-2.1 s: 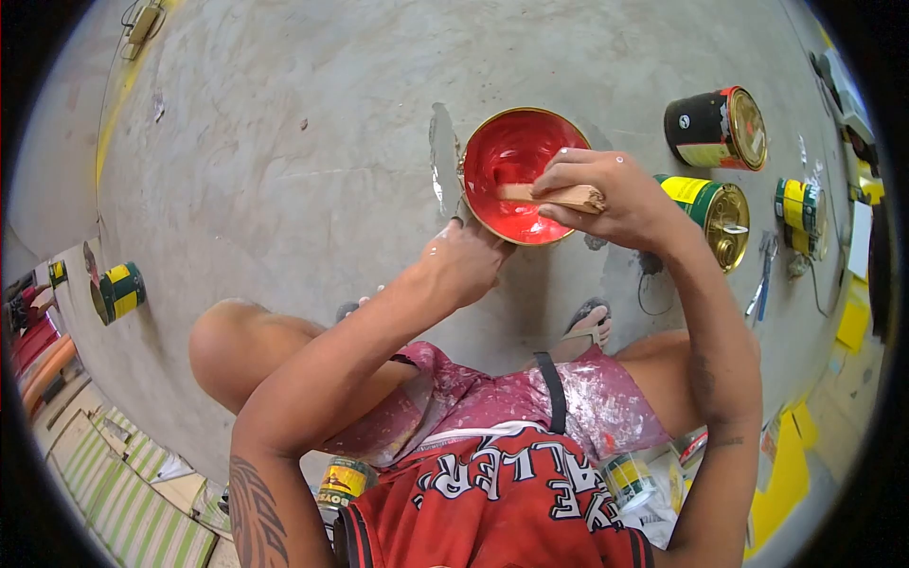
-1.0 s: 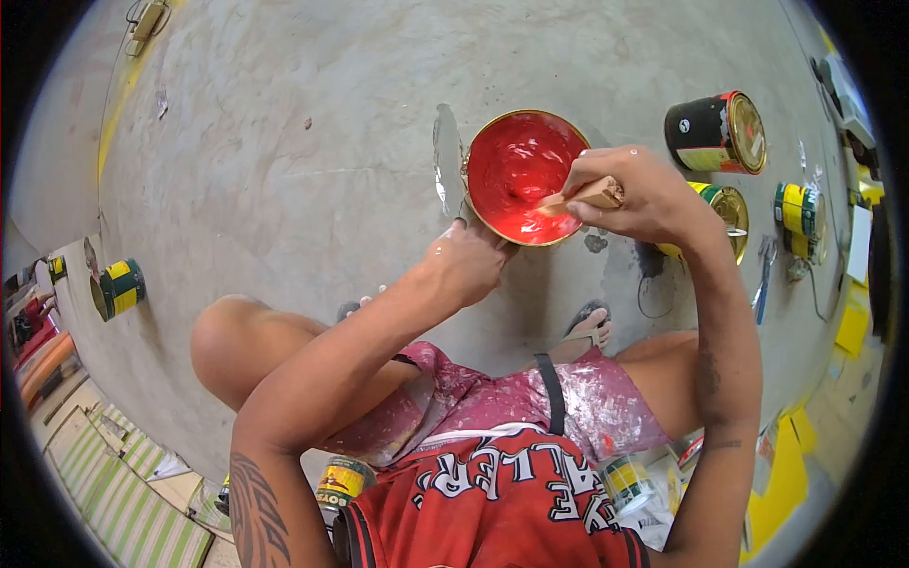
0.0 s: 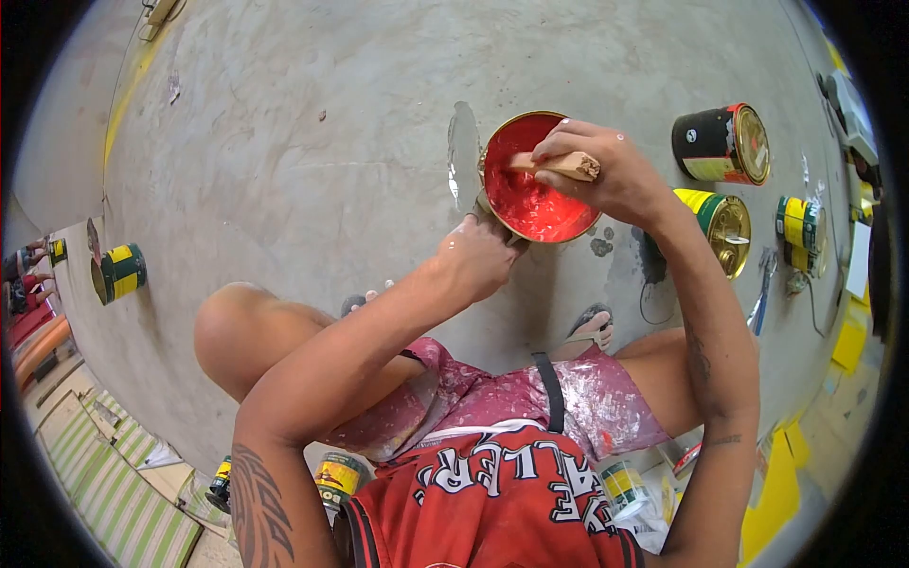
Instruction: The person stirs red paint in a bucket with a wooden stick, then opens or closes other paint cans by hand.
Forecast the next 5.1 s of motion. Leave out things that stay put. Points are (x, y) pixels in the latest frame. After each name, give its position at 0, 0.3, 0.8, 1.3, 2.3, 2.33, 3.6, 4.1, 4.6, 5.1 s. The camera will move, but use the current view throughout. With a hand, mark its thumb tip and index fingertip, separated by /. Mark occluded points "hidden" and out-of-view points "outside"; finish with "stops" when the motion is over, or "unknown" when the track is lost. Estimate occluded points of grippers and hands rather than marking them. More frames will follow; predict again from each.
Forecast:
wooden stirring stick: (543, 165) (565, 155) (562, 171) (561, 160) (574, 192) (580, 191) (584, 176) (581, 173) (570, 172) (571, 170)
left hand: (504, 279)/(518, 238) (502, 271)/(518, 236) (503, 279)/(521, 234) (502, 276)/(523, 234) (502, 280)/(516, 239) (502, 280)/(516, 239) (497, 272)/(494, 268) (503, 271)/(499, 265) stops
right hand: (546, 177)/(544, 157) (563, 162)/(569, 148) (570, 158)/(572, 161) (558, 161)/(564, 147) (581, 196)/(582, 185) (582, 192)/(585, 182) (573, 171)/(581, 167) (570, 176)/(577, 170) (562, 179)/(570, 169) (560, 175)/(567, 163)

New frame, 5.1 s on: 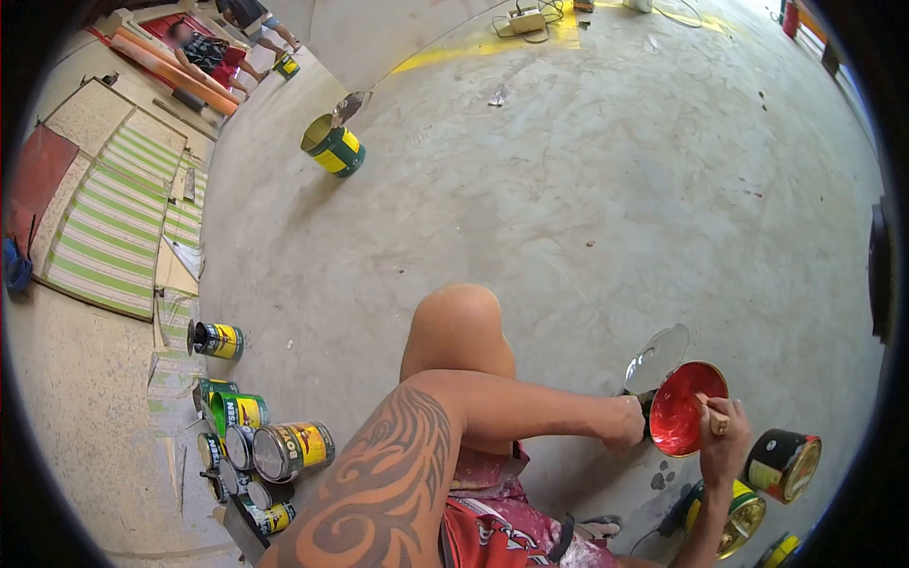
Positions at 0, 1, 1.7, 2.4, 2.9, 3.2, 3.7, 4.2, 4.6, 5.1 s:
wooden stirring stick: (712, 413) (714, 414) (678, 416) (690, 412) (698, 437) (692, 414) (726, 409) (700, 424) (716, 415) (721, 418)
right hand: (705, 412)/(712, 408) (706, 415)/(713, 408) (681, 433)/(681, 422) (685, 430)/(690, 410) (694, 444)/(702, 432) (707, 406)/(707, 405) (721, 404)/(722, 402) (697, 433)/(702, 423) (709, 419)/(717, 411) (713, 419)/(721, 411)

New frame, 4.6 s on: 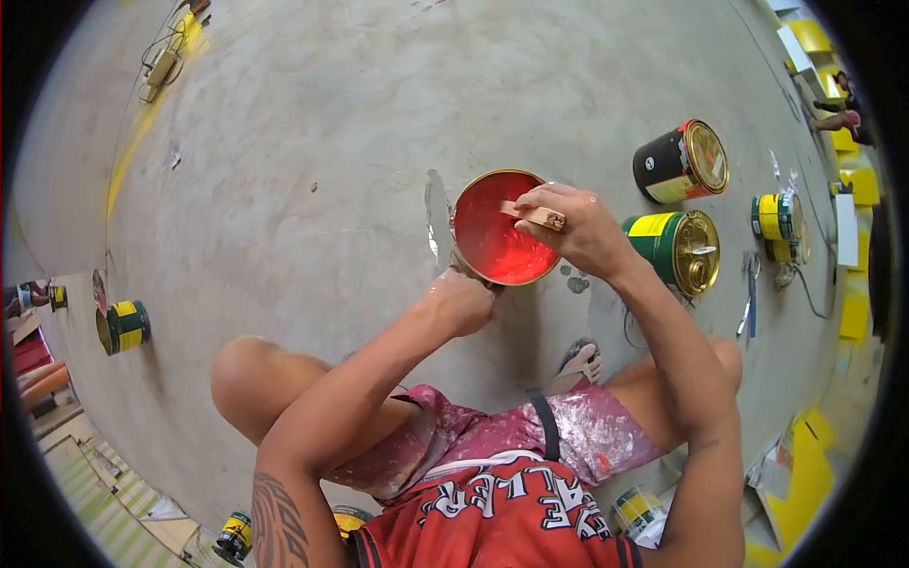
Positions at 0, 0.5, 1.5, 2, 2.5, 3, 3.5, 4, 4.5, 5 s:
wooden stirring stick: (528, 213) (541, 209) (538, 208) (526, 215) (518, 224) (516, 238) (522, 239) (577, 188) (620, 189) (635, 182)
right hand: (523, 225)/(526, 208) (531, 218)/(534, 202) (526, 222)/(529, 208) (520, 228)/(518, 207) (517, 240)/(512, 220) (517, 254)/(510, 233) (524, 256)/(521, 236) (635, 142)/(629, 146) (731, 122)/(701, 129) (754, 125)/(725, 125)

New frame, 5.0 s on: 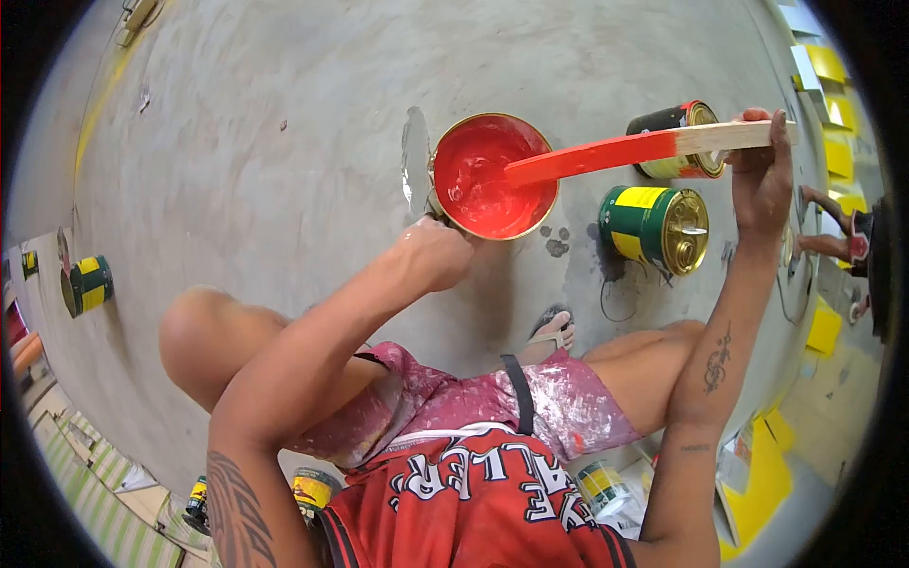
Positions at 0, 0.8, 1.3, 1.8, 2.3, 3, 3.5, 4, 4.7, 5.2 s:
wooden stirring stick: (646, 146) (659, 142) (657, 138) (643, 136) (633, 137) (594, 140) (617, 151) (657, 149) (574, 159) (625, 148)
right hand: (781, 118)/(750, 110) (797, 124)/(767, 112) (795, 124)/(766, 112) (775, 109)/(741, 103) (759, 103)/(727, 101) (678, 95)/(663, 106) (698, 123)/(683, 125) (744, 135)/(728, 133) (641, 104)/(638, 134) (700, 107)/(689, 126)

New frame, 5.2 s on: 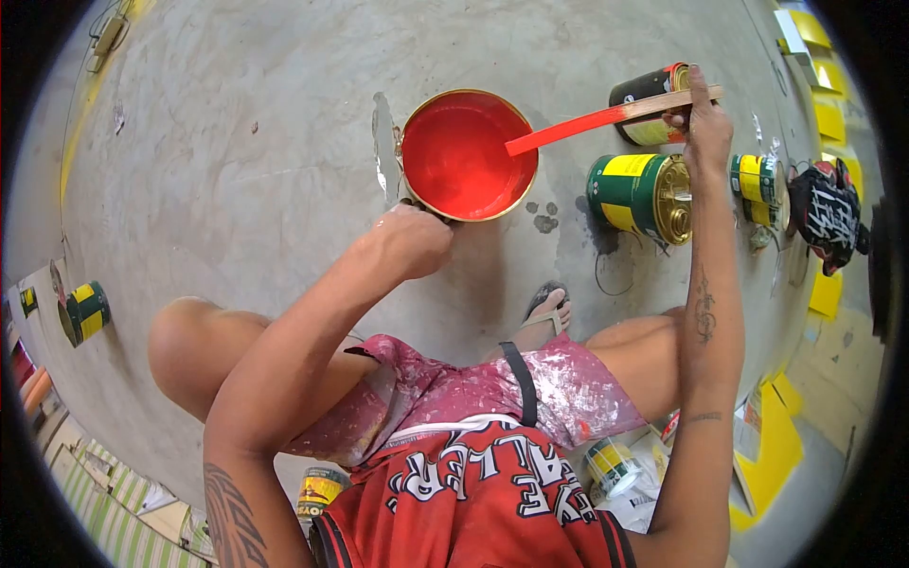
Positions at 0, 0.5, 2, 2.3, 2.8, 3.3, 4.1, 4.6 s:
wooden stirring stick: (614, 115) (652, 99) (647, 101) (586, 127) (682, 129) (661, 186) (673, 191) (673, 191)
left hand: (443, 258)/(445, 232) (438, 242)/(435, 242) (434, 242)/(432, 241) (435, 245)/(436, 241) (438, 256)/(436, 238) (434, 299)/(428, 278) (458, 317)/(442, 295) (506, 223)/(514, 95)
right hand: (692, 68)/(681, 89) (746, 69)/(727, 84) (731, 69)/(717, 88) (658, 75)/(655, 90) (762, 97)/(742, 109) (711, 146)/(708, 173) (632, 152)/(635, 114) (520, 218)/(532, 114)

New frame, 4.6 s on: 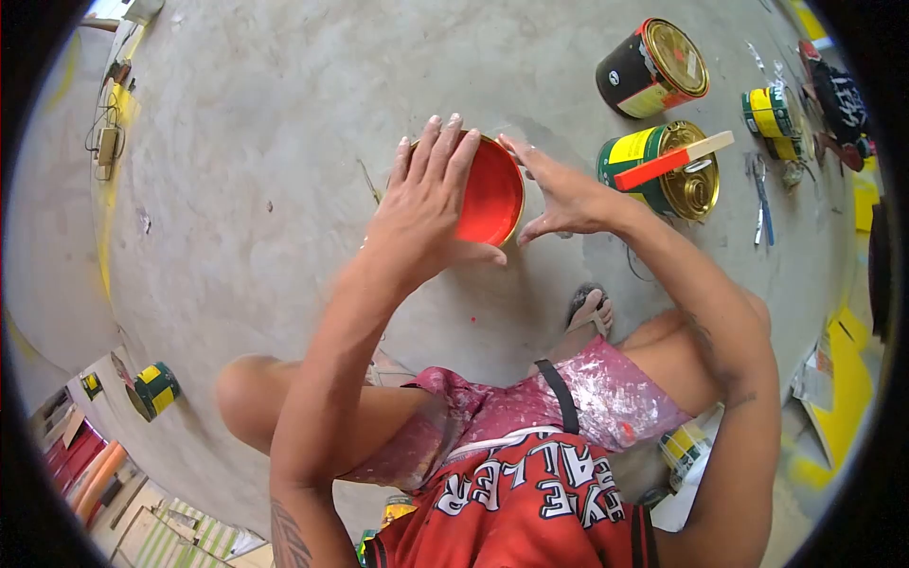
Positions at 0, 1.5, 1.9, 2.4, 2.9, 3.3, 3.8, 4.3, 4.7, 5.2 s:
open can of red paint: (466, 192) (455, 198) (453, 200) (453, 201) (453, 198) (454, 199) (458, 200) (454, 213) stops
left hand: (499, 256)/(468, 132) (506, 241)/(488, 145) (507, 234)/(491, 152) (507, 235)/(489, 157) (518, 237)/(491, 147) (509, 225)/(498, 149) (512, 222)/(497, 148) (490, 363)/(465, 294) unknown
right hand: (520, 241)/(503, 136) (515, 233)/(495, 147) (516, 228)/(497, 154) (520, 228)/(500, 160) (525, 236)/(498, 158) (528, 226)/(503, 162) (525, 218)/(503, 159) (619, 279)/(606, 238) unknown

